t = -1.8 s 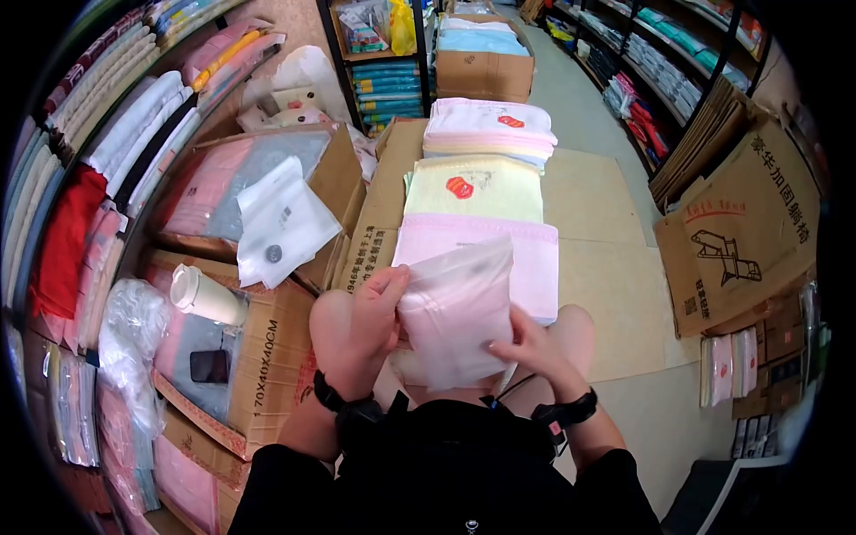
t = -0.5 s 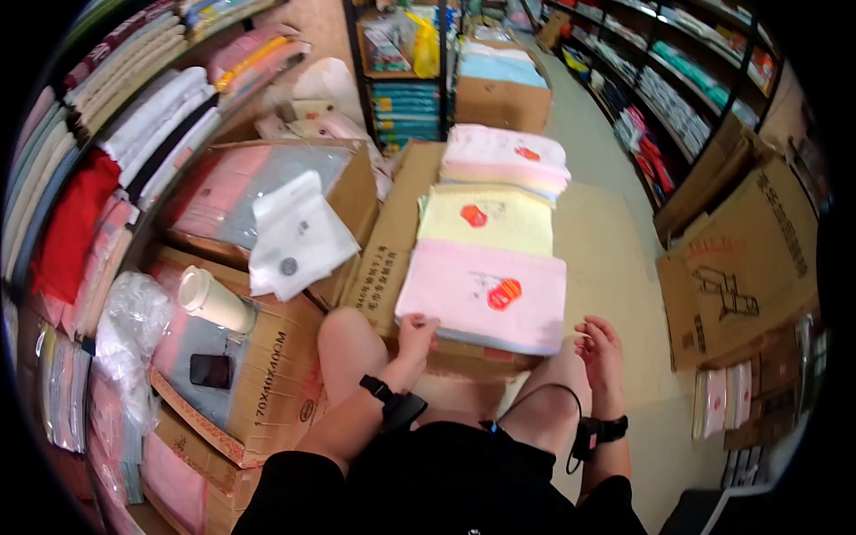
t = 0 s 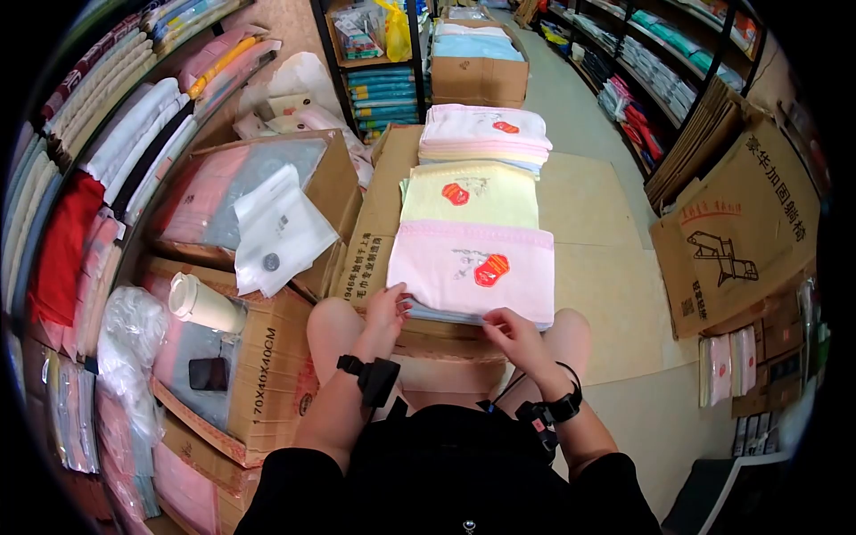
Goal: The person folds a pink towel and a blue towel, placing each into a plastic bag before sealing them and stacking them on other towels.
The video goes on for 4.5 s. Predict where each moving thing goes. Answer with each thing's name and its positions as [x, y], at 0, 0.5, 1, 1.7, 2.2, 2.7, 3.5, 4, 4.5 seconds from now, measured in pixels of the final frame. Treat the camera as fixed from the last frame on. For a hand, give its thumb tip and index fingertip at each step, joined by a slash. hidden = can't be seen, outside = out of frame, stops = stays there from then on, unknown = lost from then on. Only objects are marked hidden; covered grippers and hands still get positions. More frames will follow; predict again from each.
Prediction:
pink towel with red label: [472, 273] [501, 203] [478, 271] [508, 209] [471, 262] [484, 241] [462, 268] [453, 257] [474, 250]
left hand: [398, 277]/[397, 281] [449, 288]/[437, 270] [406, 266]/[405, 258] [409, 198]/[414, 186] [396, 276]/[398, 278] [407, 225]/[417, 224] [404, 288]/[410, 285] [426, 273]/[420, 256] [468, 296]/[480, 270]
right hand: [486, 328]/[488, 314] [519, 224]/[515, 207] [551, 280]/[552, 264] [611, 235]/[605, 222] [545, 291]/[538, 286] [479, 287]/[487, 267] [512, 275]/[521, 247] [490, 296]/[480, 265] [514, 297]/[511, 262]

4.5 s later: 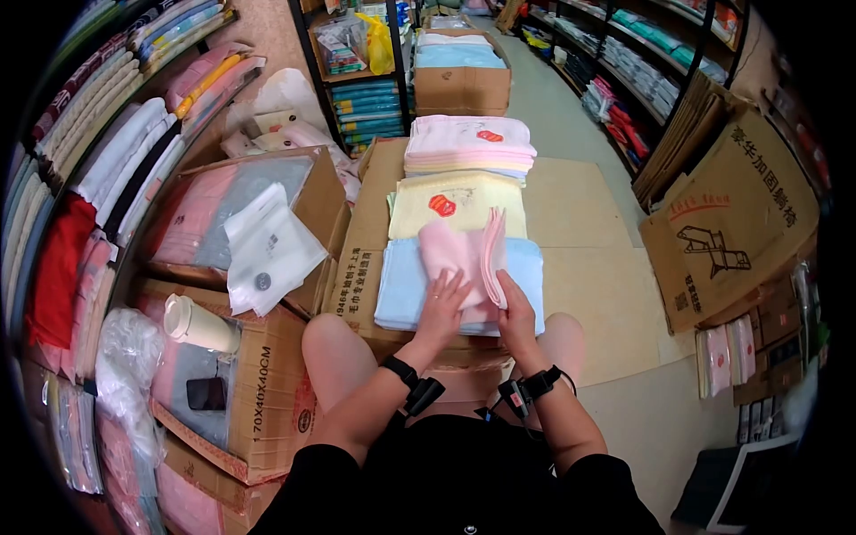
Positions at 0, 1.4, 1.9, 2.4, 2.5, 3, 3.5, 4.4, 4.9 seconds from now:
pink towel with red label: [461, 261] [467, 276] [466, 266] [465, 264] [467, 268] [468, 266] [461, 266] [484, 300] [500, 301]
left hand: [459, 306]/[469, 279] [469, 270]/[470, 244] [451, 319]/[460, 281] [453, 317]/[471, 284] [452, 318]/[466, 283] [456, 309]/[468, 284] [448, 318]/[450, 283] [494, 281]/[498, 253] [458, 326]/[461, 307]
right hand: [504, 304]/[500, 270] [491, 322]/[476, 296] [493, 312]/[482, 290] [488, 320]/[478, 299] [499, 312]/[511, 277] [498, 303]/[507, 275] [488, 310]/[478, 285] [503, 265]/[511, 219] [537, 269]/[538, 261]

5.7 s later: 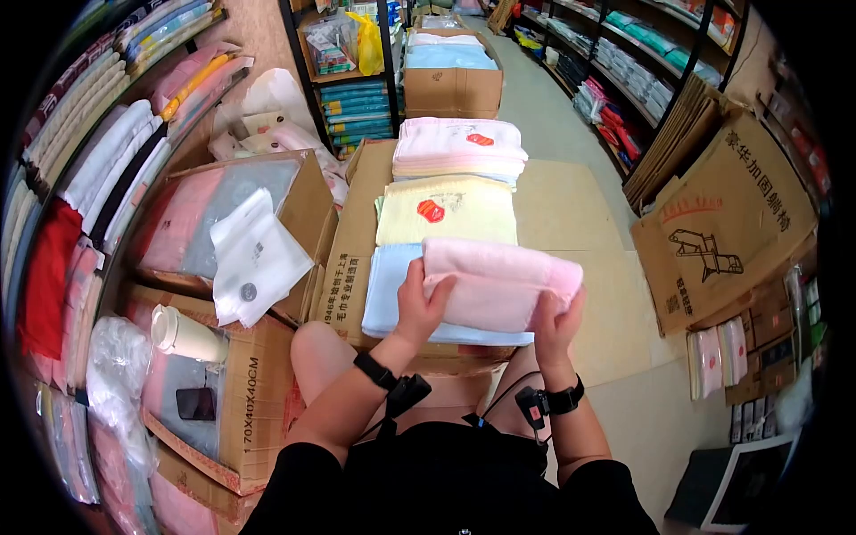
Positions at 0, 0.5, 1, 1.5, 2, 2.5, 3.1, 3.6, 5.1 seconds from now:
pink towel with red label: [499, 284] [499, 296] [478, 267] [487, 271] stops
left hand: [452, 273]/[435, 259] [454, 286]/[437, 263] [449, 261]/[433, 255] [471, 283]/[470, 251] [467, 302]/[464, 272] [313, 289]/[302, 273] [277, 281]/[273, 281] [269, 261]/[258, 277] [271, 288]/[251, 298]
right hand: [544, 289]/[557, 275] [551, 301]/[564, 283] [511, 250]/[528, 253] [508, 264]/[528, 240] [496, 281]/[503, 257] [479, 310]/[483, 281] [493, 330]/[492, 315] [498, 337]/[497, 326] [483, 358]/[482, 351]

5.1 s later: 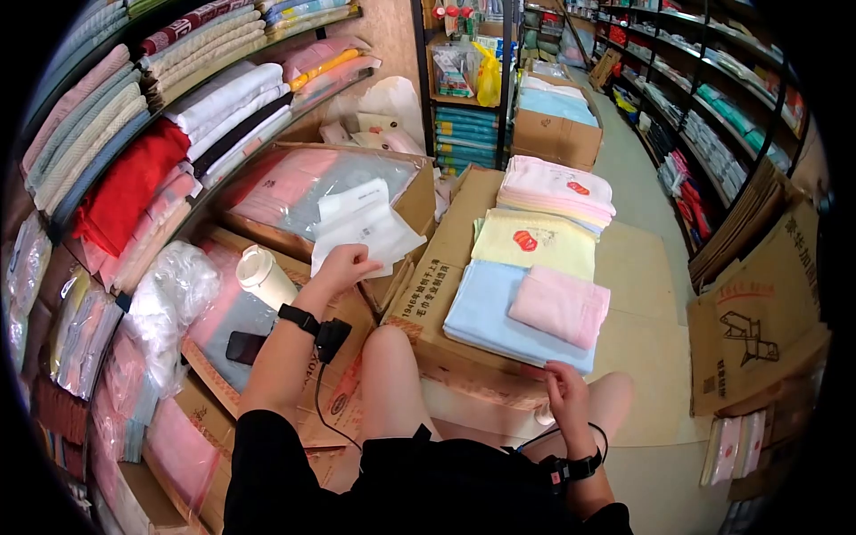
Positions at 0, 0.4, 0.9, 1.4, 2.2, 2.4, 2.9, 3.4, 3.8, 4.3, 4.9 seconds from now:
frosted plastic bag: [370, 238] [376, 245] [471, 273] [492, 319] [480, 323] [481, 319] [477, 319] [472, 325] [472, 332] [480, 335] [491, 330]
left hand: [377, 263]/[355, 266] [359, 224]/[350, 243] [517, 306]/[514, 303] [481, 302]/[472, 302] [401, 283]/[401, 299] [492, 342]/[486, 342] [504, 354]/[497, 353] [499, 352]/[499, 356] [501, 351]/[495, 356] [495, 342]/[492, 353] [468, 337]/[459, 334]
right hand: [550, 372]/[550, 365] [510, 346]/[508, 338] [527, 327]/[519, 318] [529, 330]/[518, 342] [517, 339]/[512, 338] [514, 338]/[507, 336] [515, 344]/[500, 340] [510, 346]/[498, 343] [510, 344]/[501, 353] [519, 340]/[512, 353] [543, 338]/[544, 345]

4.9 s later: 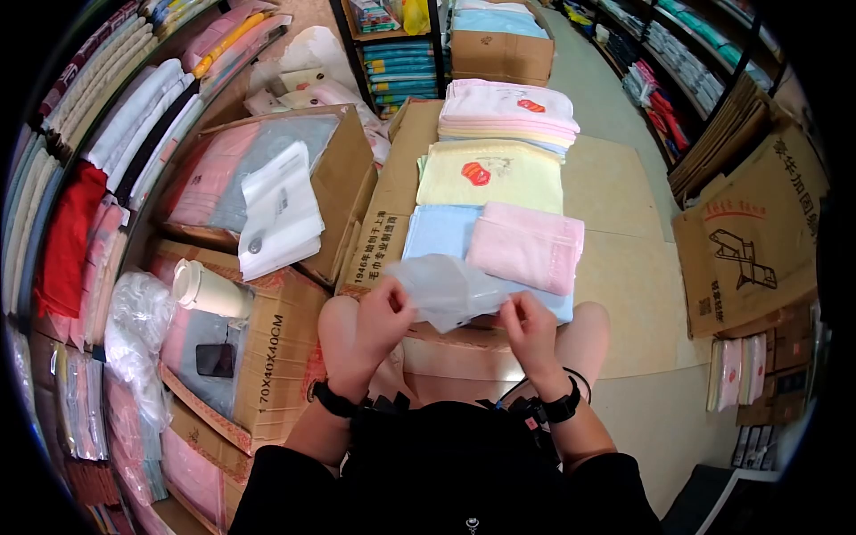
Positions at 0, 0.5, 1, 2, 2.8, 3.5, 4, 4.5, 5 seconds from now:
pink towel with red label: [526, 247] [526, 247] [526, 247] [522, 247] [525, 253] [580, 291] [514, 299] [517, 290] [523, 292]
frosted plastic bag: [447, 290] [461, 259] [461, 302] [409, 281] [418, 275] [452, 228] [444, 255] [469, 241] [494, 242]
left hand: [418, 307]/[408, 305] [453, 304]/[452, 297] [482, 367]/[484, 359] [412, 313]/[410, 307] [420, 311]/[418, 304] [468, 252]/[466, 243] [479, 263]/[476, 260] [478, 282]/[475, 278] [462, 282]/[453, 282]
right hand: [504, 299]/[508, 306] [472, 333]/[470, 314] [454, 306]/[436, 277] [515, 248]/[523, 196] [515, 268]/[512, 225] [599, 299]/[588, 262] [518, 322]/[518, 277] [519, 312]/[532, 266] [519, 297]/[540, 263]

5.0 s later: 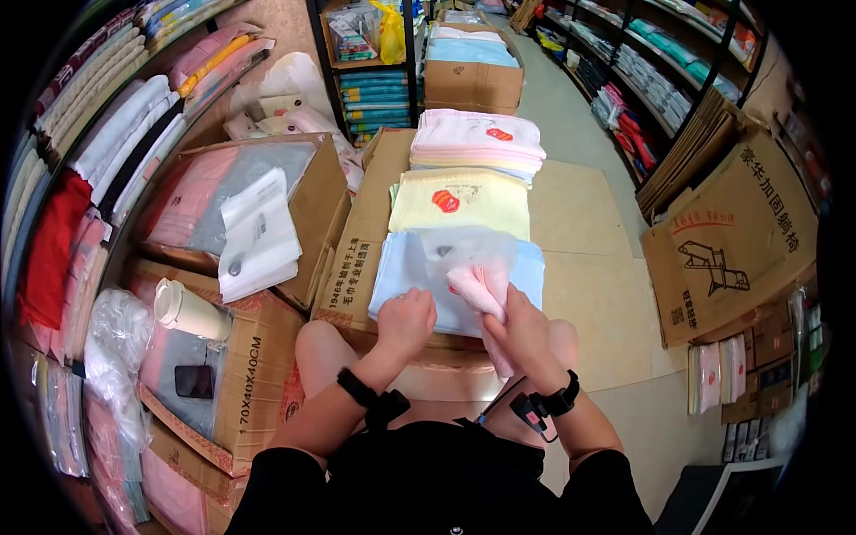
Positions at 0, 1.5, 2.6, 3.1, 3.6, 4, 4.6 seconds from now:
pink towel with red label: [492, 310] [478, 305] [486, 322] [483, 310] [462, 300] [474, 304] [440, 292]
frosted plastic bag: [463, 265] [416, 257] [449, 268] [442, 274] [428, 278] [440, 279] [426, 264]
left hand: [433, 303]/[425, 304] [438, 288]/[433, 291] [436, 298]/[427, 301] [460, 341]/[458, 338] [450, 313]/[445, 299] [461, 292]/[451, 276] [461, 279]/[458, 276]
right hand: [488, 315]/[507, 283] [470, 309]/[469, 286] [484, 317]/[488, 281] [485, 298]/[502, 261] [466, 316]/[468, 257] [495, 313]/[510, 293] [469, 326]/[476, 297]

